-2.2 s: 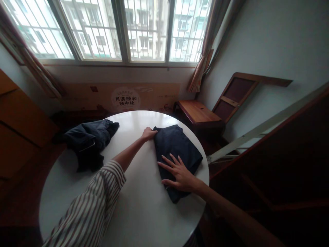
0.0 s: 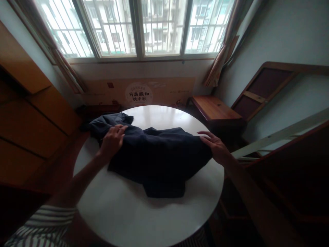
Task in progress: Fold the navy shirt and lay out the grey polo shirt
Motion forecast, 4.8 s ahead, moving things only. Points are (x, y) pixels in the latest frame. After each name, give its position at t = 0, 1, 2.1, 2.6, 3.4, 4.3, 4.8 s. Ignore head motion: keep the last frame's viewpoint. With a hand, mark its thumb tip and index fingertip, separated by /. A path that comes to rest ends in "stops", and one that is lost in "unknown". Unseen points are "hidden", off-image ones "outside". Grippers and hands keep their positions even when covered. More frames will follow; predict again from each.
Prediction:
navy button-up shirt: (160, 158) (154, 146) (159, 166) (162, 158) (165, 157) (168, 157) (166, 165)
right hand: (198, 139)/(195, 134) (175, 135)/(177, 132) (213, 200)/(204, 192) (175, 126)/(177, 123) (173, 160)/(171, 152) (211, 189)/(194, 181) (172, 175)/(166, 168)

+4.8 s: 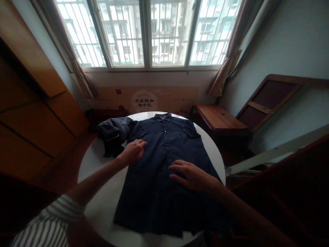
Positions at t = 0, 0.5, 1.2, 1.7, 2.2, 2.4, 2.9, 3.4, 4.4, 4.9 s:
navy button-up shirt: (167, 168) (168, 168) (168, 167) (168, 167) (168, 167) (168, 168) (167, 165) (167, 170) (170, 170) (169, 159)
left hand: (143, 151)/(147, 146) (141, 126)/(143, 119) unknown
right hand: (172, 179)/(167, 171) (144, 198)/(138, 175) (184, 132)/(185, 130) unknown

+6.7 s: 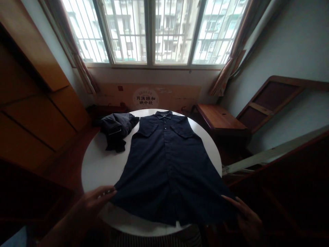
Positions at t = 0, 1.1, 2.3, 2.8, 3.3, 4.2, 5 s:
navy button-up shirt: (169, 168) hidden (167, 140) (167, 142) (166, 140) stops

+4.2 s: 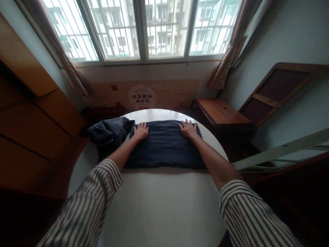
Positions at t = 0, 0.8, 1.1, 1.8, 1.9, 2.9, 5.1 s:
navy button-up shirt: (166, 145) (166, 144) (169, 146) (174, 171) (171, 175) (170, 173) (194, 167)
left hand: (148, 128)/(147, 124) (124, 161)/(132, 158) (116, 158)/(121, 154) (127, 128)/(126, 125) (137, 133)/(138, 129) (138, 149)/(134, 149) (172, 138)/(168, 135)
right hand: (179, 125)/(180, 122) (213, 165)/(198, 157) (222, 157)/(215, 151) unknown

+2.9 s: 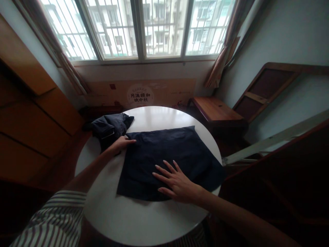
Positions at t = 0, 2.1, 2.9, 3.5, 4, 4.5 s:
navy button-up shirt: (167, 163) (188, 156) (160, 149) (161, 153) (161, 153) (161, 150)
left hand: (137, 141)/(134, 142) (169, 131)/(165, 129) (146, 125)/(145, 125) (159, 134)/(160, 128) (150, 128)/(149, 123) (151, 128)/(149, 124)

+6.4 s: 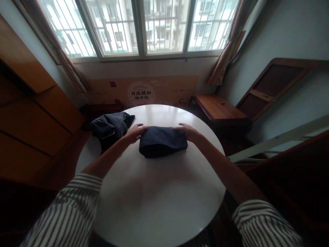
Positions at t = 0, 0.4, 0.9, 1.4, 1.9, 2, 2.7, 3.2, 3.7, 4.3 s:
navy button-up shirt: (163, 141) (162, 141) (162, 141) (159, 113) (163, 150) (163, 150) (160, 149) (163, 150) stops
left hand: (150, 128)/(144, 124) (150, 135)/(143, 127) (151, 137)/(149, 133) (146, 125)/(150, 121) (146, 146)/(146, 143) (147, 140)/(146, 138) (144, 139)/(146, 138) (153, 137)/(152, 138) (173, 137)/(175, 132) (151, 139)/(151, 135)
right hand: (172, 128)/(177, 123) (172, 132)/(177, 124) (171, 133)/(174, 130) (179, 124)/(172, 119) (174, 146)/(170, 142) (168, 142)/(164, 135) (162, 140)/(168, 131) (143, 176)/(138, 157) (142, 178)/(138, 159) (167, 175)/(162, 159)

